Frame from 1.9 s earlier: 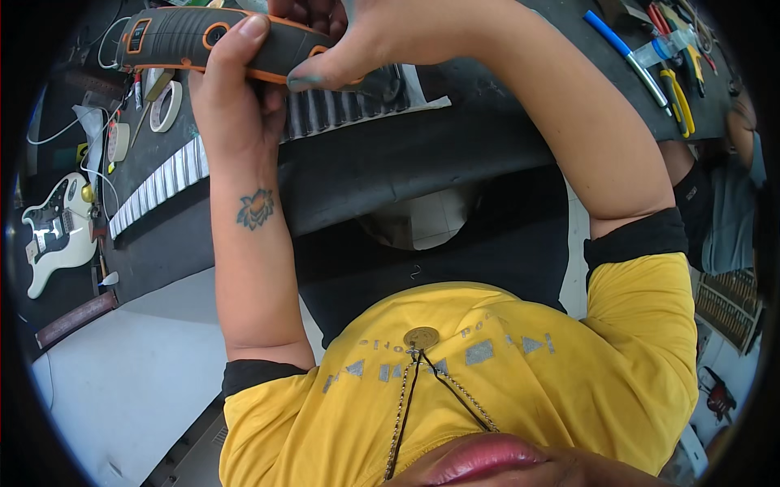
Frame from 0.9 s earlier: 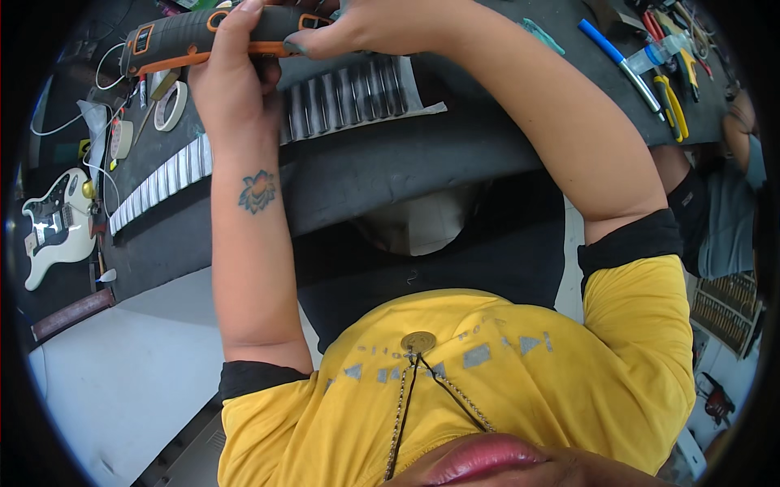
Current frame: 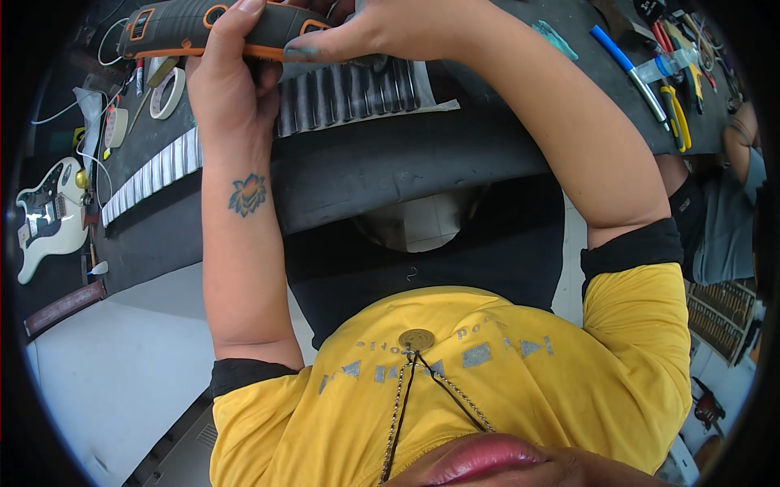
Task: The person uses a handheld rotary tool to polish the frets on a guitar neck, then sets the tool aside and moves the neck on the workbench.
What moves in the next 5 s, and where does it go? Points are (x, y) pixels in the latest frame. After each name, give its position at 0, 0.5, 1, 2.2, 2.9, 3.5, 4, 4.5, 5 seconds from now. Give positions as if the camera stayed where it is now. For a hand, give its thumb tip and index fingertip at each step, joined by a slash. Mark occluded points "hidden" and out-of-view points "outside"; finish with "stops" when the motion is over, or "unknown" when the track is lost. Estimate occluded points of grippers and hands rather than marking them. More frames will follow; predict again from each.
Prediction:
grey and orange rotary tool: (266, 30) (272, 46) (277, 39) (246, 43) (248, 71) (243, 63) (238, 46) (244, 62) (233, 75)
left hand: (234, 7)/(254, 17) (241, 24)/(275, 15) (246, 2)/outside (221, 16)/(238, 27) (207, 21)/outside (207, 44)/(251, 39) (220, 5)/(226, 17) (215, 11)/(225, 21) (206, 32)/(231, 39)
right hand: (301, 45)/(289, 5) (305, 71)/(307, 3) (314, 63)/(313, 2) (277, 53)/(261, 17) (287, 104)/(280, 34) (285, 82)/(272, 24) (272, 37)/(255, 9) (269, 48)/(251, 18) (266, 73)/(250, 26)

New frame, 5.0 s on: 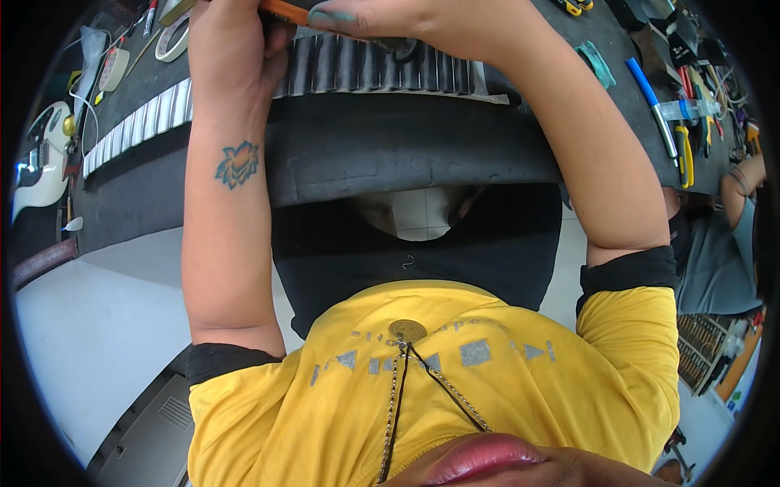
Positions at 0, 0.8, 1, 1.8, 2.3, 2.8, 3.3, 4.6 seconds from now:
grey and orange rotary tool: (283, 10) (300, 20) (292, 19) (263, 6) (364, 19) (264, 31) (277, 36) (351, 25)
right hand: (329, 13)/outside (334, 45)/outside (335, 54)/outside outside outside (295, 40)/outside (293, 54)/outside (293, 6)/outside

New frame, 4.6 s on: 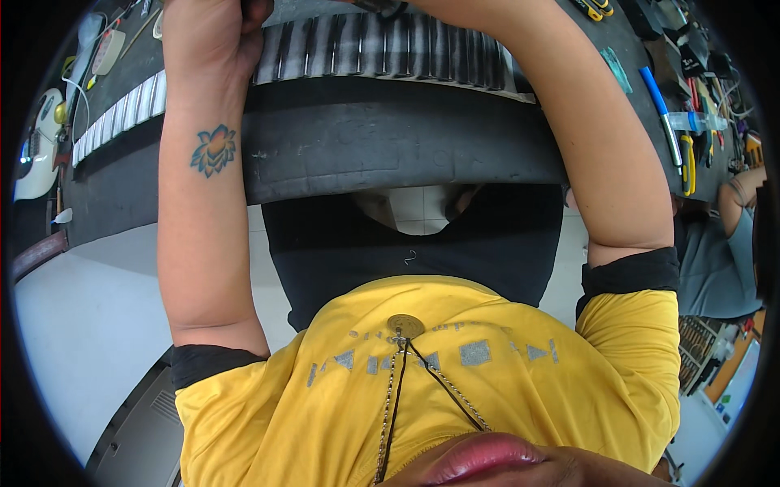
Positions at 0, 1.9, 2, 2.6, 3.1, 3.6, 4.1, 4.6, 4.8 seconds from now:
grey and orange rotary tool: (378, 5) (364, 7) (364, 7) (260, 14) (258, 24) (284, 7) outside outside (236, 3)
left hand: outside outside outside outside outside/(226, 3) outside outside outside outside
right hand: outside outside outside (300, 16)/outside (301, 53)/(324, 6) (309, 1)/outside outside outside outside

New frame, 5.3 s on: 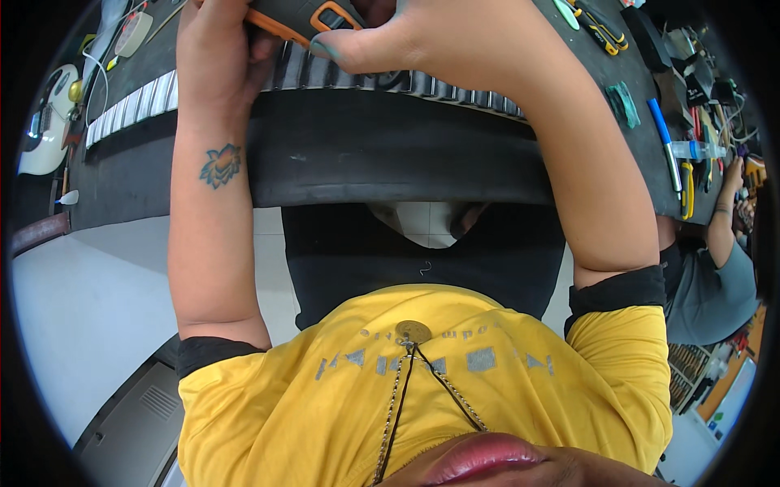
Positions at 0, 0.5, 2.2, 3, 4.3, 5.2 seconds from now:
grey and orange rotary tool: (290, 16) (275, 16) (267, 19) (290, 6) (253, 42) hidden
right hand: (336, 45)/(365, 8) (336, 35)/(358, 0) (307, 59)/(333, 14) outside (271, 45)/(288, 12) (276, 29)/(285, 0)

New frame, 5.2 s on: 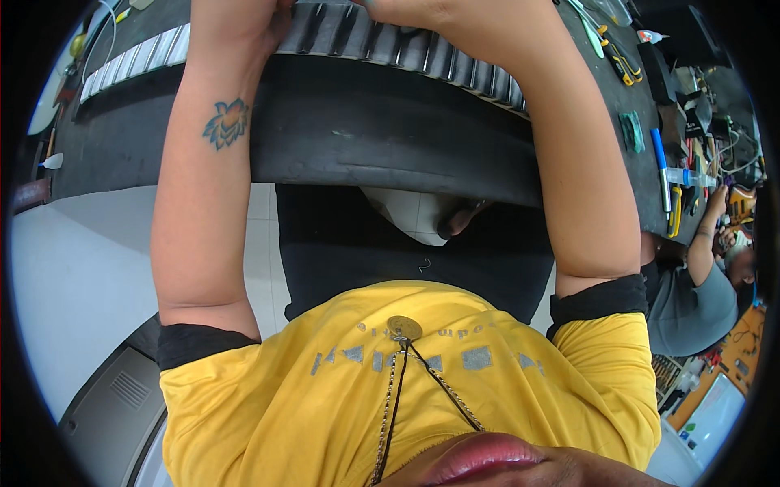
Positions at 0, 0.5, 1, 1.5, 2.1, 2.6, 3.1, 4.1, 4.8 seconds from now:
taped guitar neck: (319, 30) (319, 30) (319, 30) (373, 20) (442, 30) stops
right hand: outside outside (505, 15)/outside (595, 145)/(606, 94) outside outside outside outside outside

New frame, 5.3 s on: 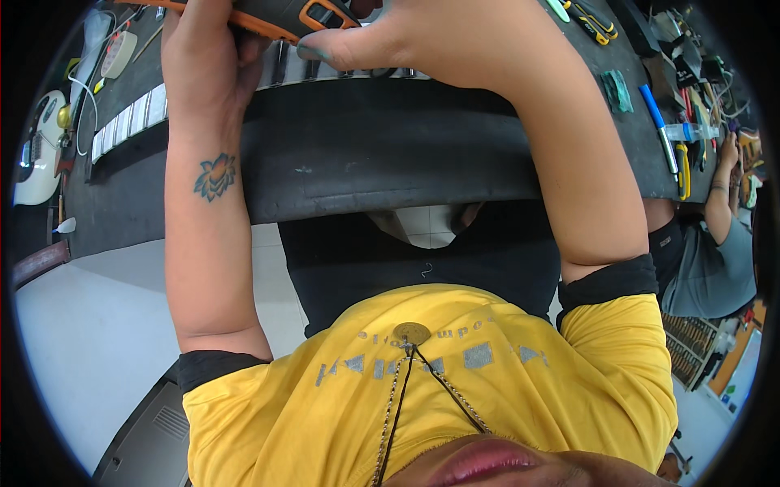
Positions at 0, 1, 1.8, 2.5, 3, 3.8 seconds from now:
grey and orange rotary tool: (268, 15) (241, 16) (243, 28) (244, 25) (244, 0) (236, 31)
right hand: (329, 41)/outside (292, 1)/outside (288, 42)/outside (283, 32)/outside outside (257, 25)/outside

